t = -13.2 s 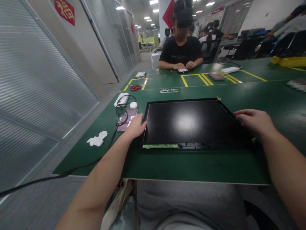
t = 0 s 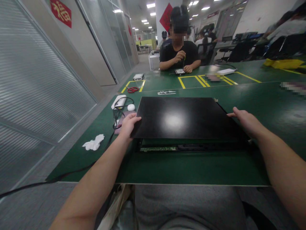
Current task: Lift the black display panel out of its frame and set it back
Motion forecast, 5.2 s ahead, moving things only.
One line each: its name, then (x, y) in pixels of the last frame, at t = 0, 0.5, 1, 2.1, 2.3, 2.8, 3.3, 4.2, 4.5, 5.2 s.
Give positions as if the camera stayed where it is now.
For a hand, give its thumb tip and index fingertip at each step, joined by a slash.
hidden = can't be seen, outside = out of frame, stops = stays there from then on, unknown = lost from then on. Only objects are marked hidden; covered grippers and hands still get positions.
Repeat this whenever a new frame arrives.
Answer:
left hand: (142, 118)/(140, 115) (150, 122)/(146, 120) (148, 121)/(145, 119) (150, 122)/(146, 119) (150, 122)/(147, 119) (150, 123)/(147, 115) (150, 123)/(148, 114) (149, 122)/(145, 112) (150, 121)/(147, 113) (150, 119)/(147, 111)
right hand: (235, 108)/(226, 117) (234, 109)/(229, 118) (233, 109)/(226, 118) (234, 109)/(229, 119) (233, 109)/(229, 119) (231, 112)/(228, 120) (231, 113)/(228, 120) stops

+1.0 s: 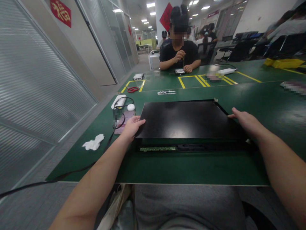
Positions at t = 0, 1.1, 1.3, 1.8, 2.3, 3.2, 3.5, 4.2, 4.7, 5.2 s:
left hand: (148, 121)/(145, 119) (150, 122)/(146, 119) (150, 122)/(147, 119) (150, 123)/(147, 115) (150, 123)/(148, 114) (149, 122)/(145, 112) (150, 121)/(147, 113) (149, 119)/(147, 111) (151, 121)/(149, 114) (149, 120)/(146, 114)
right hand: (233, 109)/(226, 118) (234, 109)/(229, 119) (233, 109)/(229, 119) (231, 112)/(228, 120) (231, 113)/(228, 120) (231, 114)/(228, 119) stops

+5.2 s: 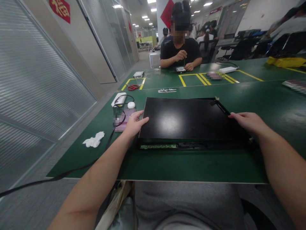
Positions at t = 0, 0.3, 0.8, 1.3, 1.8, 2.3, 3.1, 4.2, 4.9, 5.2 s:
left hand: (149, 118)/(147, 112) (149, 122)/(146, 116) (149, 124)/(146, 118) (149, 124)/(147, 118) (149, 124)/(147, 118) (149, 125)/(146, 118) (149, 125)/(146, 115) (148, 144)/(153, 119) (148, 143)/(154, 124) (147, 143)/(154, 125)
right hand: (232, 114)/(230, 118) (231, 114)/(230, 118) (231, 115)/(230, 118) (230, 116)/(231, 118) (230, 116)/(231, 118) (229, 117)/(230, 118) (233, 120)/(228, 117) (235, 122)/(229, 117) stops

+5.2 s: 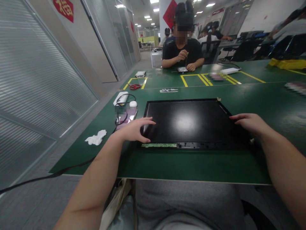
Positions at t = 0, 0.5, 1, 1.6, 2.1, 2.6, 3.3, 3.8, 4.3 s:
left hand: (149, 142)/(155, 124) (151, 123)/(148, 114) (145, 120)/(146, 108) (145, 116)/(142, 109) (146, 115)/(142, 108) (146, 112)/(148, 109) (144, 119)/(151, 108) (142, 120)/(151, 107) (153, 120)/(152, 109)

